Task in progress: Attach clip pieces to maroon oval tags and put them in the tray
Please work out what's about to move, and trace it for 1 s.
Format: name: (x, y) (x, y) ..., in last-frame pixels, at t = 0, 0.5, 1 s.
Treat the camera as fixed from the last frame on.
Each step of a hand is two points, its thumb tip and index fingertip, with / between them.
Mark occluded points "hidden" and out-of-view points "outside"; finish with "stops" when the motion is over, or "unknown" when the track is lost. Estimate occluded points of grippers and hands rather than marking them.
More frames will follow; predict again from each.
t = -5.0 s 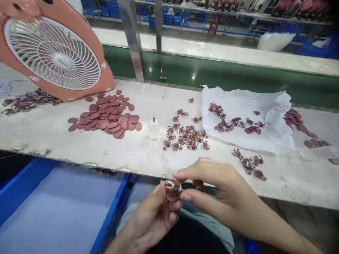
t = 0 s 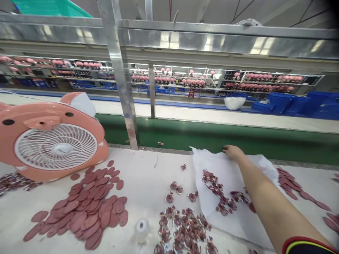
right hand: (224, 145)/(226, 143) (168, 146)/(170, 144) (171, 186)/(172, 178)

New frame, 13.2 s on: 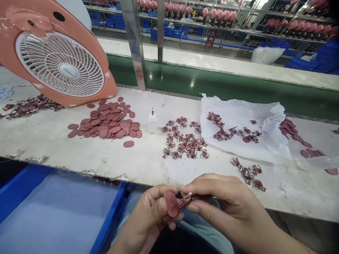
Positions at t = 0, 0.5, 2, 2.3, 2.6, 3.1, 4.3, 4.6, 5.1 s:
maroon oval tag: (171, 203) (173, 207) (175, 205) (176, 203) (175, 202) (174, 200) (167, 197) (166, 198) (157, 195)
brown and white clip piece: (185, 200) (180, 203) (179, 209) (179, 207) (179, 205) (178, 205) (168, 197) (167, 199) (162, 180)
left hand: (169, 198)/(176, 206) (167, 202)/(177, 207) (172, 198)/(181, 205) (172, 197)/(181, 203) (172, 196)/(179, 202) (173, 197)/(178, 201) (165, 193)/(169, 194) (164, 194)/(169, 195) (153, 187)/(164, 178)
right hand: (188, 207)/(179, 197) (184, 213)/(181, 208) (186, 211)/(181, 217) (185, 211)/(183, 219) (184, 210)/(176, 208) (183, 209)/(174, 208) (172, 204)/(164, 199) (172, 205)/(166, 203) (173, 188)/(161, 184)

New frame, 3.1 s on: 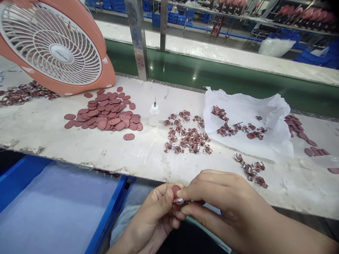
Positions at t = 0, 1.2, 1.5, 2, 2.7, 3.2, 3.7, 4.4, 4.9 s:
maroon oval tag: (177, 196) (170, 193) (169, 193) (159, 190) (160, 178) (182, 183) (179, 193) (171, 207) (173, 209)
brown and white clip piece: (182, 202) (171, 194) (170, 195) (165, 176) (178, 156) (178, 151) (176, 159) (187, 204) (182, 209)
left hand: (176, 193)/(181, 197) (167, 189)/(172, 190) (166, 190)/(171, 190) (155, 182)/(166, 173) (155, 176)/(161, 162) (183, 200)/(179, 173) (179, 202)/(176, 184) (165, 207)/(175, 192) (167, 206)/(177, 197)
right hand: (187, 207)/(178, 205) (176, 201)/(168, 197) (176, 202)/(170, 201) (177, 184)/(165, 181) (180, 162)/(179, 154) (179, 154)/(176, 153) (183, 158)/(180, 156) (190, 212)/(184, 204) (186, 215)/(180, 210)

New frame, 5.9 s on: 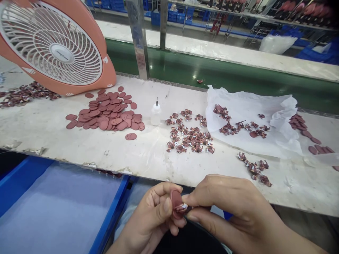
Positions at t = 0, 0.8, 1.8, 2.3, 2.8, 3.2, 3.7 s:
maroon oval tag: (176, 203) (176, 200) hidden hidden (165, 177) (176, 184) (180, 187)
brown and white clip piece: (183, 208) (181, 205) hidden hidden (170, 180) (182, 187) (187, 193)
brown and white clip piece: (200, 81) (200, 81) (238, 77) (230, 73) (201, 123) hidden hidden
right hand: (189, 211)/(180, 213) (187, 211)/(182, 210) (229, 81)/(231, 79) (223, 78)/(224, 77) (203, 134)/(197, 131) (203, 201)/(198, 168) (195, 199)/(191, 184)

